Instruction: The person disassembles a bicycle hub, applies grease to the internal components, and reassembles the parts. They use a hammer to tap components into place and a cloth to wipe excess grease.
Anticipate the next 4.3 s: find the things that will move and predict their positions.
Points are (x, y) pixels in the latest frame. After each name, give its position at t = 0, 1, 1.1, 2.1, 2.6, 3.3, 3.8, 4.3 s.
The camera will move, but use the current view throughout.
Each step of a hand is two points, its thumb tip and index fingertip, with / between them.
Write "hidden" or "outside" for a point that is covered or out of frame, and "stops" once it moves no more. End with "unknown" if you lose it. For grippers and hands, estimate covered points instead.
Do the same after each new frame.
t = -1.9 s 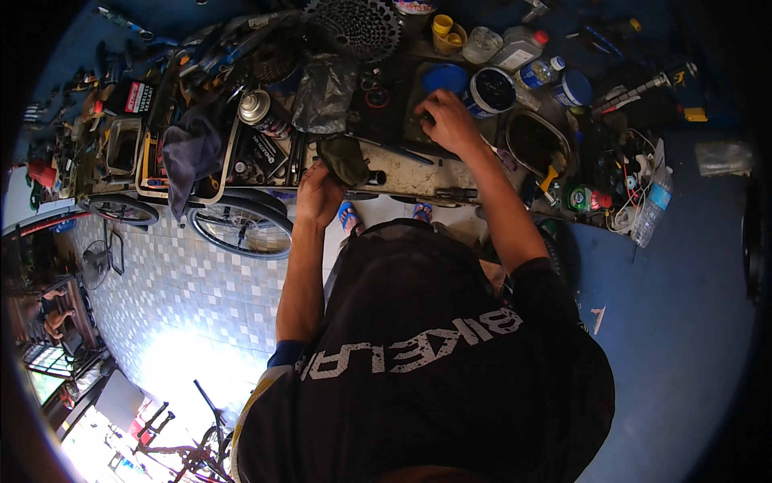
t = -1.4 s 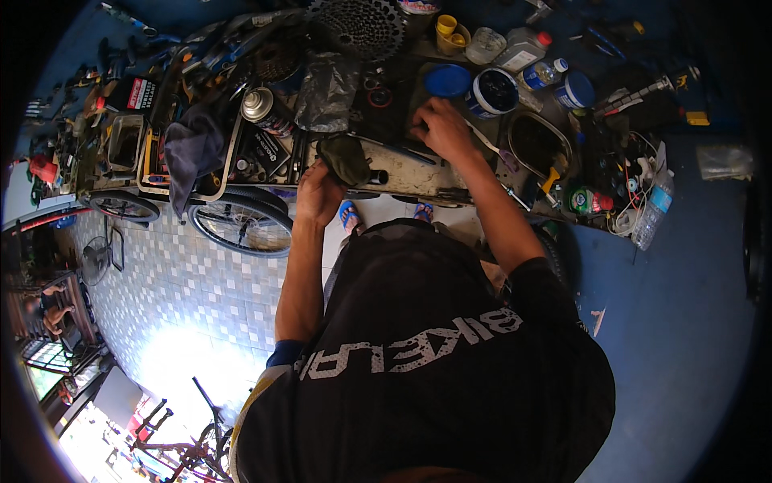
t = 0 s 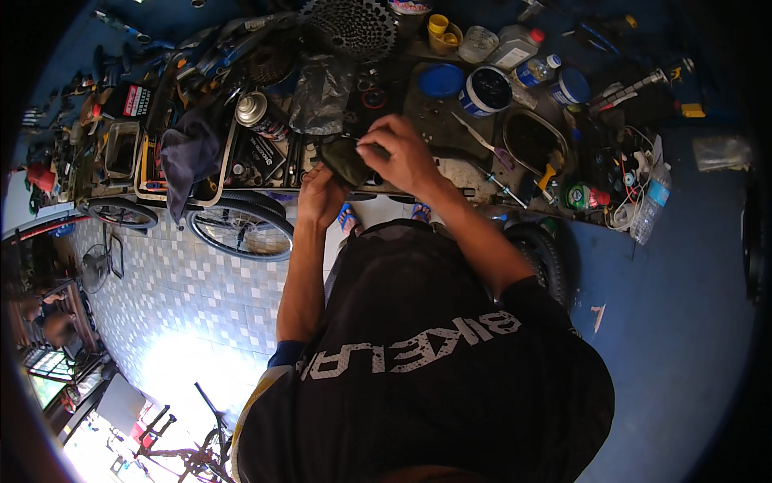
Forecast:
dark olive-green cloth: (343, 159) (341, 158) (341, 158) (351, 166) (352, 164) (352, 166) (362, 169) (363, 166)
tiny metal hub part: (358, 149) (350, 158) (350, 158) hidden hidden hidden (368, 159) (373, 163)
left hand: (328, 161)/(341, 149) (331, 159)/(339, 154) (331, 159)/(340, 153) (349, 166)/(352, 168) (347, 164)/(351, 171) (344, 164)/(353, 170) (353, 167)/(358, 170) (352, 167)/(357, 166)
right hand: (365, 149)/(366, 142) (354, 169)/(353, 155) (353, 168)/(353, 156) (361, 163)/(359, 155) (362, 163)/(361, 154) (360, 170)/(360, 160) (370, 169)/(371, 160) (376, 171)/(377, 162)

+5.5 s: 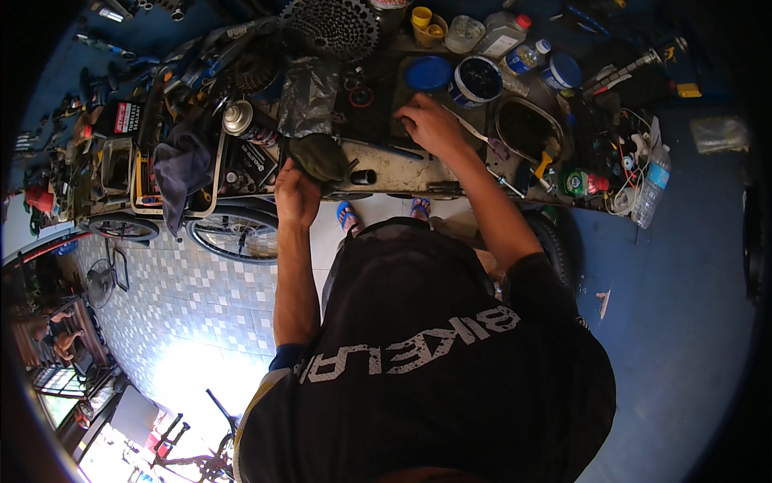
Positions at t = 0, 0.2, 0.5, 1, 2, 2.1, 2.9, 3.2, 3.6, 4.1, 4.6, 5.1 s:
dark olive-green cloth: (320, 158) (319, 158) (320, 160) (336, 160) (328, 170) (327, 170) (333, 168) (336, 167) (338, 172) (340, 172) (349, 176) (351, 173)
tiny metal hub part: hidden hidden hidden (349, 150) hidden hidden (336, 160) hidden hidden hidden (345, 161) (348, 159)
left hand: (302, 171)/(306, 142) (302, 172)/(306, 142) (302, 172)/(309, 145) (325, 161)/(332, 149) (318, 170)/(325, 162) (318, 169)/(325, 162) (322, 160)/(335, 164) (329, 162)/(342, 161) (331, 163)/(335, 168) (331, 163)/(343, 167) (341, 169)/(345, 169) (341, 160)/(344, 164)
right hand: (408, 125)/(399, 117) (403, 123)/(395, 118) (400, 123)/(398, 115) (352, 158)/(352, 145) (336, 181)/(327, 161) (336, 180)/(328, 160) (339, 170)/(341, 158) (345, 166)/(347, 154) (346, 171)/(341, 159) (348, 165)/(348, 157) (353, 167)/(356, 152) (355, 167)/(358, 153)

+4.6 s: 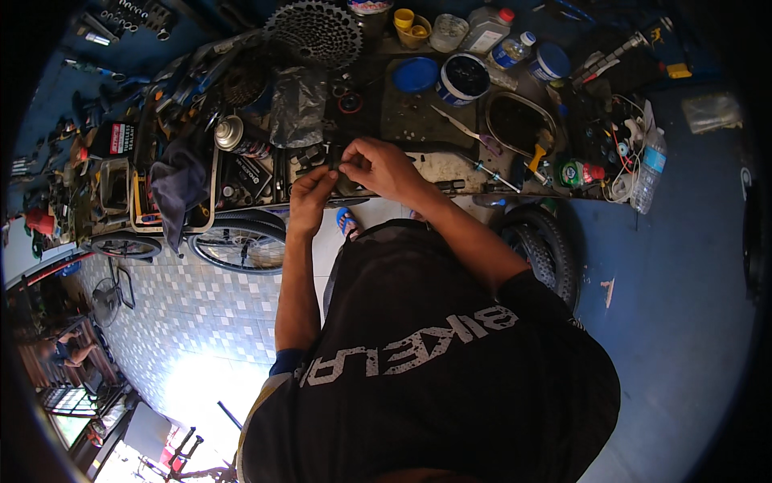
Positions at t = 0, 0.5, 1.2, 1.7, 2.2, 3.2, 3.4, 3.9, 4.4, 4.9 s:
dark olive-green cloth: (343, 182) (344, 180) (353, 178) (306, 160) (312, 163) (341, 161) (336, 161) (333, 160) (338, 164) (343, 156)
tiny metal hub part: (338, 168) (340, 166) (358, 166) (424, 156) hidden hidden hidden hidden hidden hidden
left hand: (335, 176)/(339, 176) (334, 167)/(337, 171) (344, 168)/(349, 169) (290, 170)/(290, 148) (300, 164)/(305, 152) (335, 159)/(340, 153) (334, 158)/(341, 150) (335, 163)/(338, 151) (334, 165)/(343, 157) (347, 164)/(351, 167)
right hand: (346, 173)/(348, 158) (348, 173)/(350, 159) (362, 170)/(362, 164) (422, 140)/(423, 134) (395, 134)/(389, 127) (351, 162)/(350, 155) (351, 164)/(348, 158) (353, 169)/(349, 160) (350, 163)/(349, 155) (358, 158)/(360, 147)

